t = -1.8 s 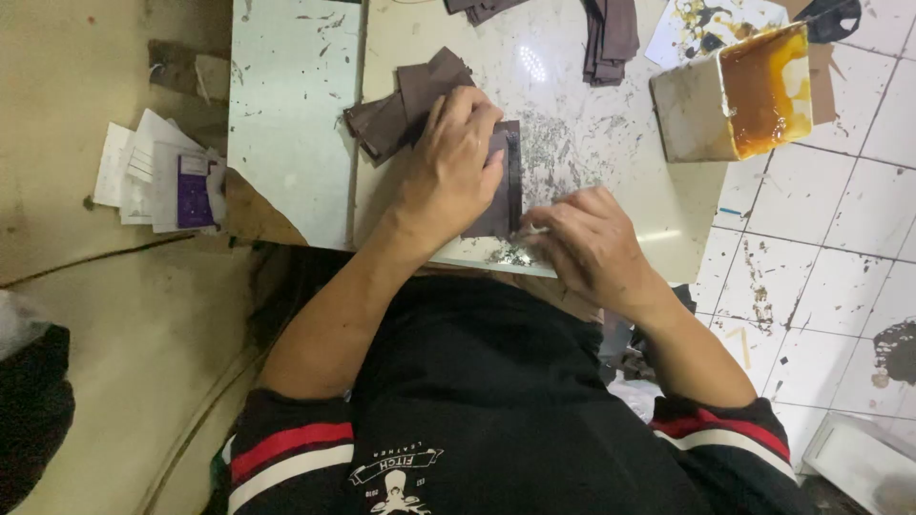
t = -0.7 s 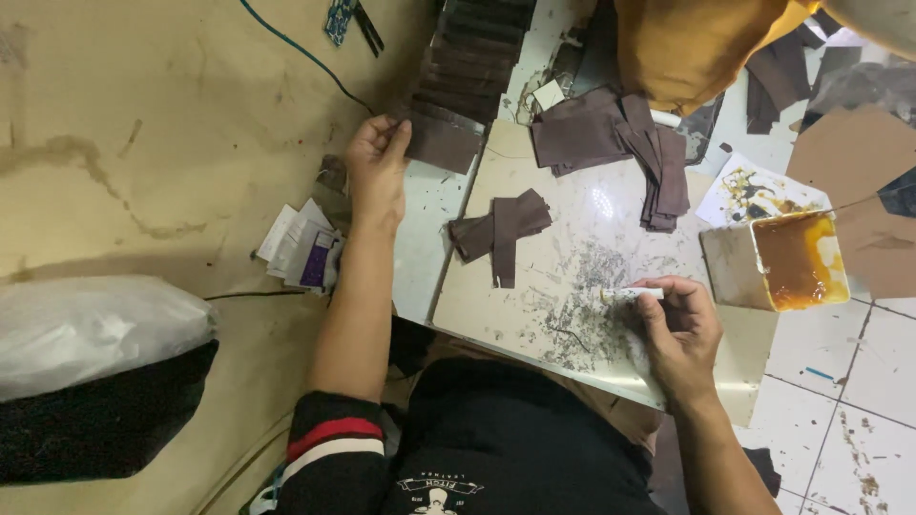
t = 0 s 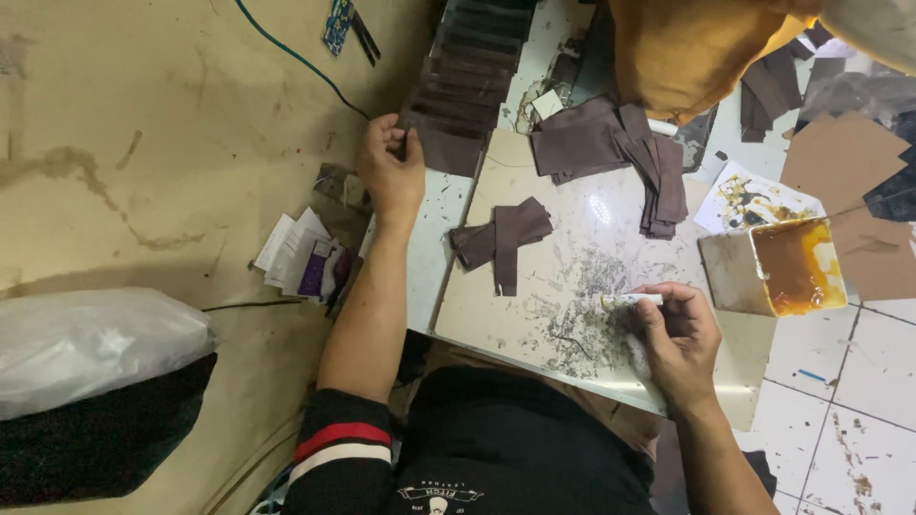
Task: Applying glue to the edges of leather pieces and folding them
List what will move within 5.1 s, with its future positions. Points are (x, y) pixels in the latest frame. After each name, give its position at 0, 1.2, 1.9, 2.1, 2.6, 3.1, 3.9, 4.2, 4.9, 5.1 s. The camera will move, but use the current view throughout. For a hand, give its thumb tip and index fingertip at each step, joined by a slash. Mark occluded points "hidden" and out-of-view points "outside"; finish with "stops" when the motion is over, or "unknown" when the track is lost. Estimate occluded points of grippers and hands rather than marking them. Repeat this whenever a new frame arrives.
white glue applicator stick: (633, 300) (640, 302) (818, 262) (810, 263) (854, 283) outside (619, 240) (613, 254) (611, 328) (627, 287)
narrow brown leather strip: (505, 252) (507, 251) (589, 329) (585, 309) (586, 303) (586, 303) (583, 298) stops
left hand: (411, 133)/(395, 121) (512, 227)/(491, 190) (587, 289)/(592, 278) (585, 280)/(589, 271) (573, 264)/(576, 242) (577, 291)/(587, 243) (568, 286)/(586, 233) stops
right hand: (644, 299)/(653, 287) (649, 302)/(660, 292) (824, 260)/(837, 252) (820, 260)/(830, 246) (859, 278)/(862, 269) outside (621, 240)/(624, 227) (616, 250)/(617, 236) (613, 328)/(611, 316) (629, 284)/(630, 270)

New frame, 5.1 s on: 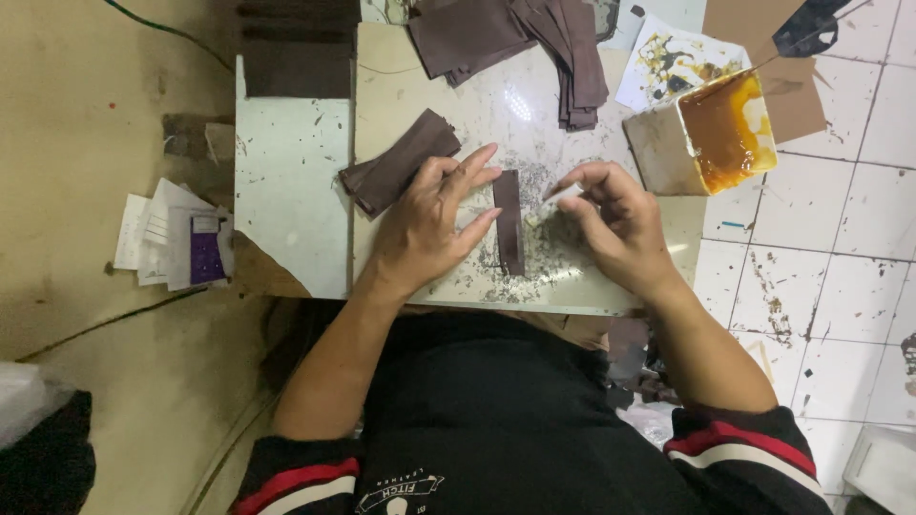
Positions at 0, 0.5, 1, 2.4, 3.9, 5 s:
white glue applicator stick: (555, 202) (526, 164) (524, 194) (528, 231) (629, 199) (633, 191)
narrow brown leather strip: (508, 222) (509, 224) (509, 223) (508, 221) (519, 250) (503, 254)
left hand: (493, 216)/(497, 151) (492, 214)/(492, 142) (492, 211)/(491, 144) (496, 207)/(489, 160) (532, 248)/(546, 228) (451, 35)/(467, 47)
right hand: (556, 198)/(556, 181) (533, 162)/(536, 150) (520, 191)/(528, 181) (517, 233)/(527, 223) (645, 236)/(637, 212) (612, 239)/(633, 203)

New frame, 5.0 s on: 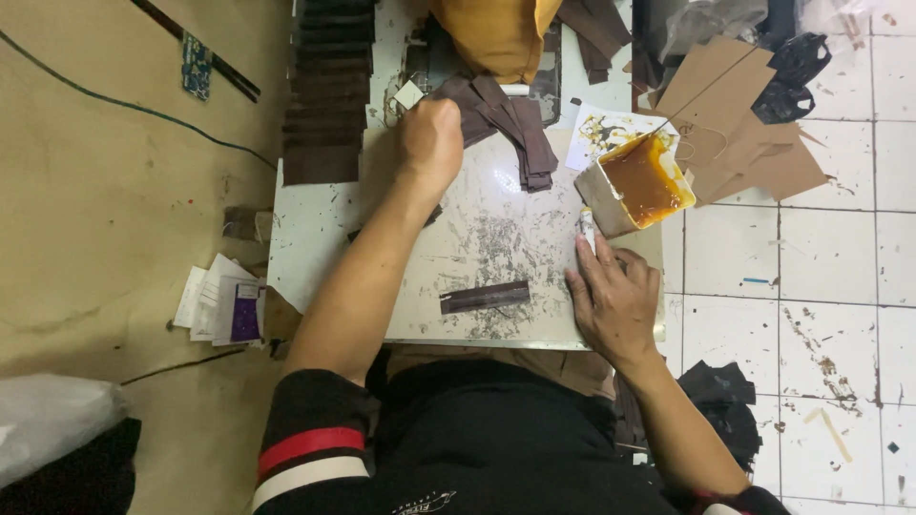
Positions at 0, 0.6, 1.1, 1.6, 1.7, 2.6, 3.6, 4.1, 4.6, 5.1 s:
brown rectangular leather panel: (461, 110) (509, 266) (504, 232) (500, 332) (500, 339) (484, 306) (480, 302) (477, 302) (469, 303) (480, 305)
left hand: (432, 128)/(445, 135) (478, 265)/(479, 254) (452, 230)/(459, 223) (485, 318)/(486, 281) (482, 344)/(478, 339) (463, 321)/(453, 340) (460, 325)/(439, 342) (476, 345)/(452, 296) (472, 339)/(447, 293) (489, 337)/(475, 296)
right hand: (567, 270)/(579, 238) (537, 305)/(558, 248) (542, 249)/(570, 198) (537, 346)/(539, 278) (528, 345)/(532, 282) (511, 301)/(533, 251) (516, 288)/(548, 236) (507, 282)/(547, 233) (468, 282)/(501, 228) (499, 280)/(536, 233)

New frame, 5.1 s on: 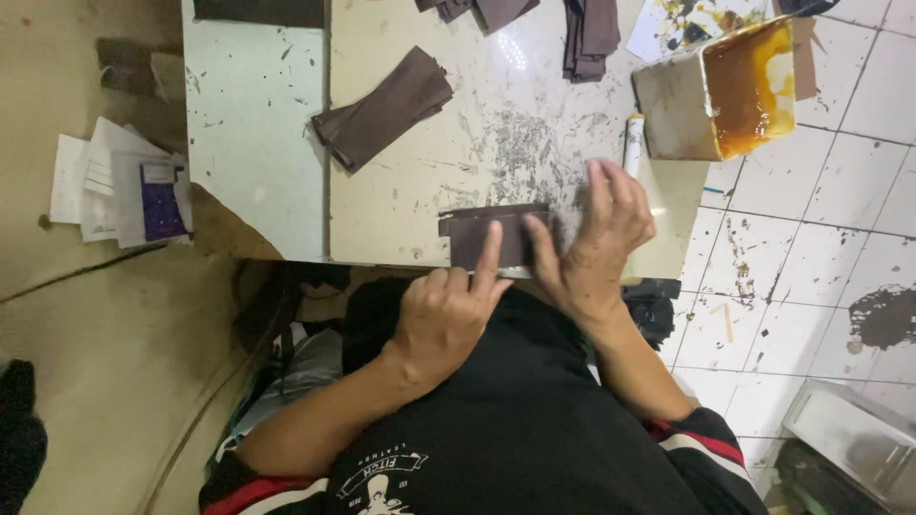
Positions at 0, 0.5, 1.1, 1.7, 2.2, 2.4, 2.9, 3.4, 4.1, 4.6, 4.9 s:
white glue applicator stick: (633, 146) (633, 146) (633, 146) (633, 146) (633, 146) (627, 146) (799, 148) (774, 87) (788, 105) (583, 145) (524, 114)
narrow brown leather strip: (494, 210) (494, 210) (494, 210) (494, 210) (518, 213) (519, 206) (520, 188) (515, 185) (515, 184) stops
brown rectangular leather panel: (504, 242) (502, 243) (512, 243) (513, 242) (512, 242) (472, 263) (491, 196) (488, 194) (490, 197) (486, 189) (483, 190)
left hand: (505, 278)/(499, 231) (496, 273)/(480, 230) (511, 231)/(509, 180) (497, 240)/(503, 187) (488, 248)/(502, 209) (487, 268)/(506, 223) (521, 162)/(515, 133) (491, 149)/(495, 127) (494, 152)/(494, 117) (489, 153)/(490, 113) (483, 158)/(491, 117)
right hand: (529, 212)/(596, 158) (585, 225)/(625, 185) (648, 371)/(652, 351) unknown

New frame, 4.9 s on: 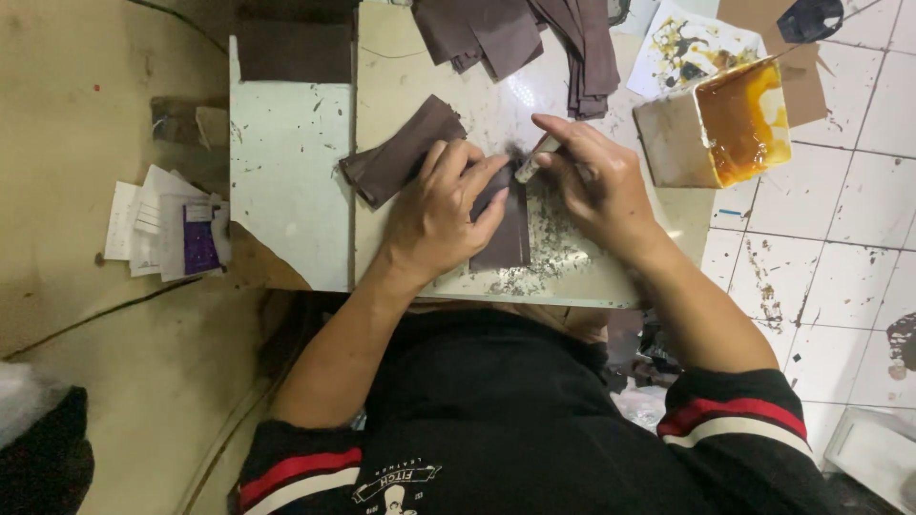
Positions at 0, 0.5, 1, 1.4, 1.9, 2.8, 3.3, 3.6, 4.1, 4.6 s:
white glue applicator stick: (537, 157) (533, 157) (530, 230) (542, 247) (529, 170) (599, 263) (613, 232) stops
narrow brown leather strip: (524, 217) (524, 216) (521, 209) (520, 209) (520, 216) (519, 214) (511, 221) (324, 68) (295, 38) (295, 41)
brown rectangular leather panel: (501, 226) (501, 228) (497, 226) (500, 226) (497, 225) (497, 227) (487, 227) (339, 100) (307, 71) (306, 74)
left hand: (500, 197)/(506, 160) (501, 194)/(506, 164) (503, 191)/(502, 162) (503, 191)/(500, 160) (498, 198)/(501, 168) (504, 191)/(498, 148) (489, 198)/(480, 185) (299, 105)/(283, 113) (261, 63)/(228, 62) (263, 71)/(184, 35)
right hand: (534, 156)/(527, 115) (531, 156)/(524, 116) (534, 234)/(527, 202) (546, 250)/(539, 213) (533, 165)/(526, 133) (593, 264)/(589, 230) (618, 224)/(625, 194) stops

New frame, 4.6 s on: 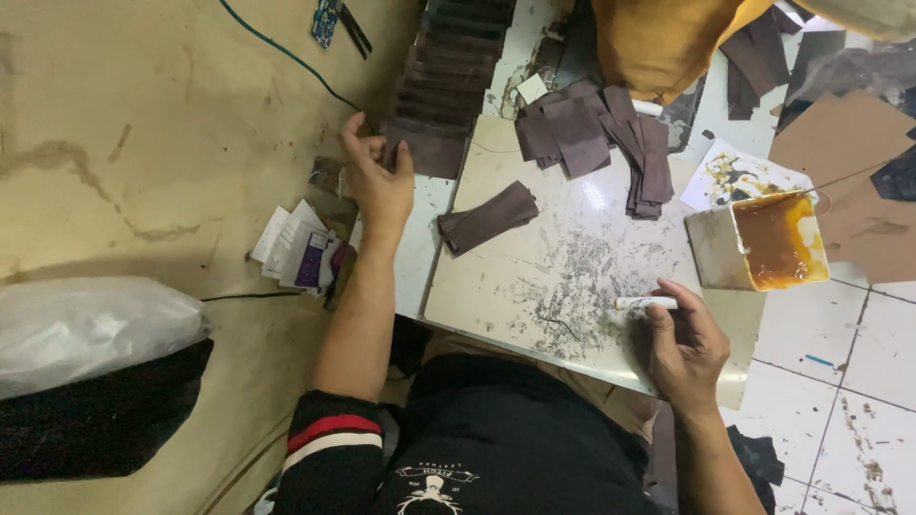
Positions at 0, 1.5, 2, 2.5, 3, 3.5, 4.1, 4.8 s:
white glue applicator stick: (646, 303) (811, 241) (782, 239) (808, 267) (618, 234) (599, 228) (590, 303) (588, 230)
narrow brown leather strip: hidden (526, 198) (576, 296) (574, 285) stops
left hand: (401, 147)/(362, 119) (537, 215)/(526, 176) (583, 267)/(585, 258) (574, 270)/(576, 227) (560, 272)/(565, 240) stops
right hand: (654, 304)/(663, 282) (817, 239)/(828, 209) (789, 233)/(786, 203) (817, 262)/(797, 232) (613, 241)/(613, 217) (599, 225)/(598, 203) (593, 303)/(588, 283) (592, 229)/(589, 208)

